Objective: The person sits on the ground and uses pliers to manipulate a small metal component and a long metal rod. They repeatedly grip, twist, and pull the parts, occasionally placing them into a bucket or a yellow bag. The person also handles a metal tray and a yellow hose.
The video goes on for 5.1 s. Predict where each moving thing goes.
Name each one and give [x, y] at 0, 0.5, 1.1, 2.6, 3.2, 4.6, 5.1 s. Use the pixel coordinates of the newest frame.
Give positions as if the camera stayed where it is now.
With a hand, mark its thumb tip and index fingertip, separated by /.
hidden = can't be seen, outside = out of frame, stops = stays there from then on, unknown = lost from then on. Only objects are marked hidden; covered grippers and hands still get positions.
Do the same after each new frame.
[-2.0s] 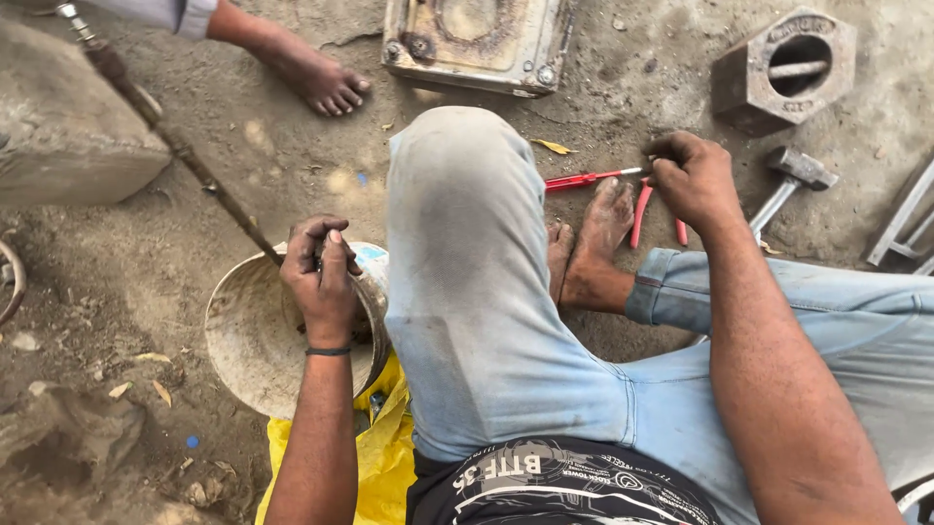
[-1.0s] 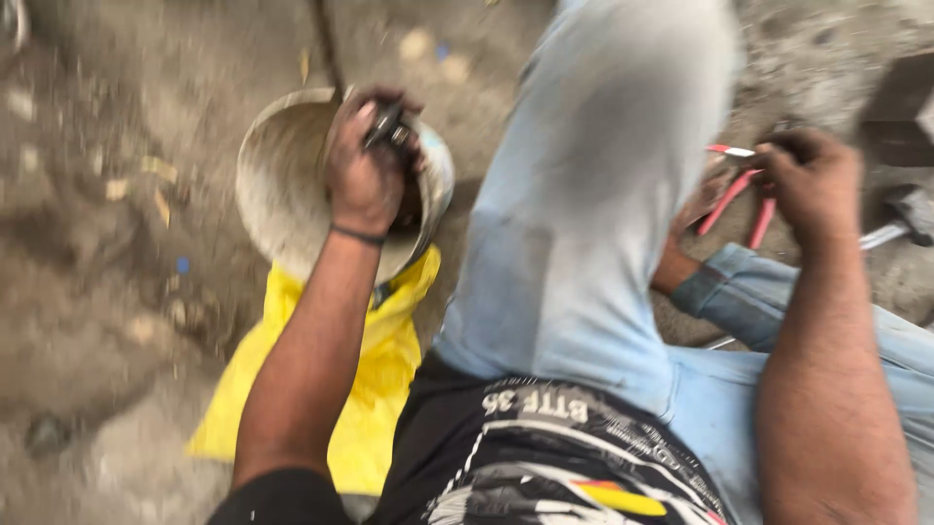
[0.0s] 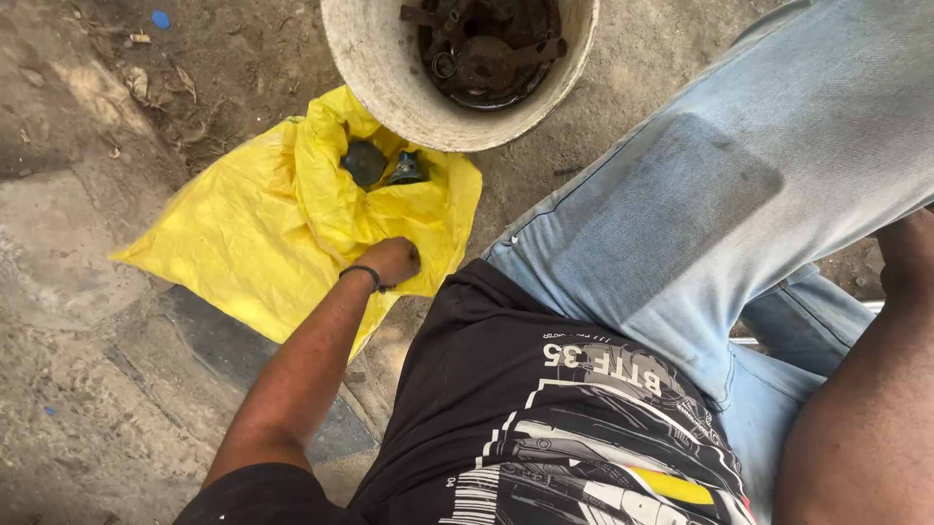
yellow plastic bag: [299, 226] [345, 59] stops
white plastic bucket: [458, 55] [458, 55] [458, 55] outside outside outside outside
rusty metal stove tray: outside outside outside outside outside outside [756, 8]
left hand: [414, 261]/[411, 264] [383, 125]/[391, 120] [378, 154]/[370, 154] [515, 136]/[528, 57] outside [668, 51]/[677, 51] outside
right hand: [863, 166]/[886, 152] [857, 188]/[869, 169] [858, 183]/[875, 160] [782, 195]/[778, 196] [805, 217]/[809, 212] [857, 302]/[855, 297] [846, 302]/[850, 301]

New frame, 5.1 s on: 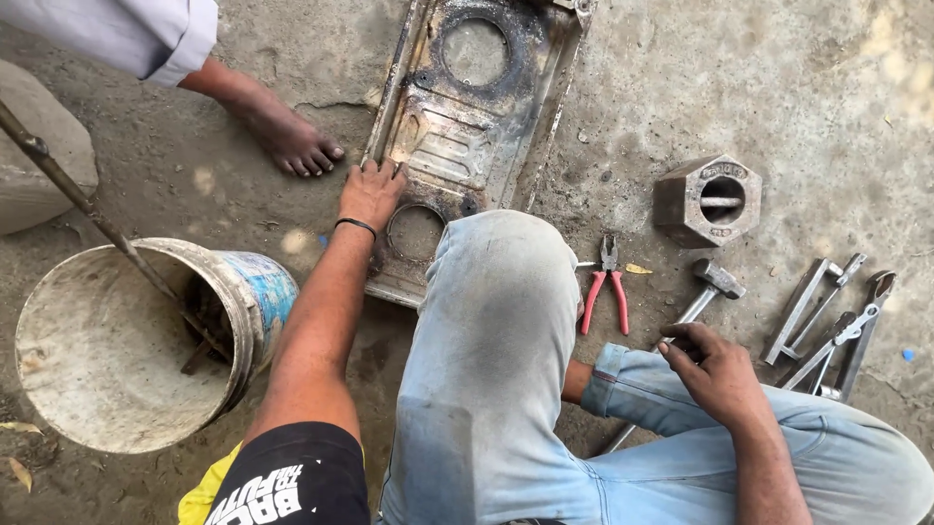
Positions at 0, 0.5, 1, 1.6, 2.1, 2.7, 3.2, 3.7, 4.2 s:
small round metal rings: [343, 230] [234, 382] outside hidden hidden hidden hidden hidden hidden
left hand: [383, 186]/[400, 169] [390, 171]/[400, 166] [265, 420]/[254, 402] [281, 353]/[262, 321] outside [743, 288]/[753, 255] [698, 293]/[685, 258] [719, 355]/[707, 324] outside
right hand: [661, 348]/[670, 332] [661, 350]/[667, 336] [702, 351]/[711, 337] [644, 394]/[658, 369] outside/[911, 490] [692, 340]/[686, 349] [592, 342]/[588, 359] [624, 305]/[623, 307] [806, 370]/[798, 379]

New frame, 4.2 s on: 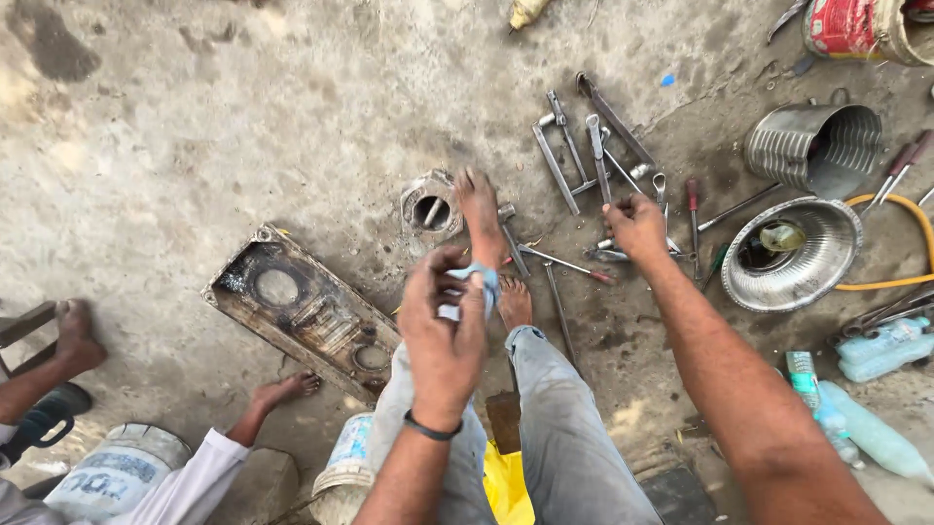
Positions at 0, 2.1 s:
yellow hose: [905, 211] [363, 23]
left hand: [483, 294]/[467, 266] [454, 39]/[443, 37]
right hand: [603, 212]/[609, 215] [727, 49]/[743, 42]

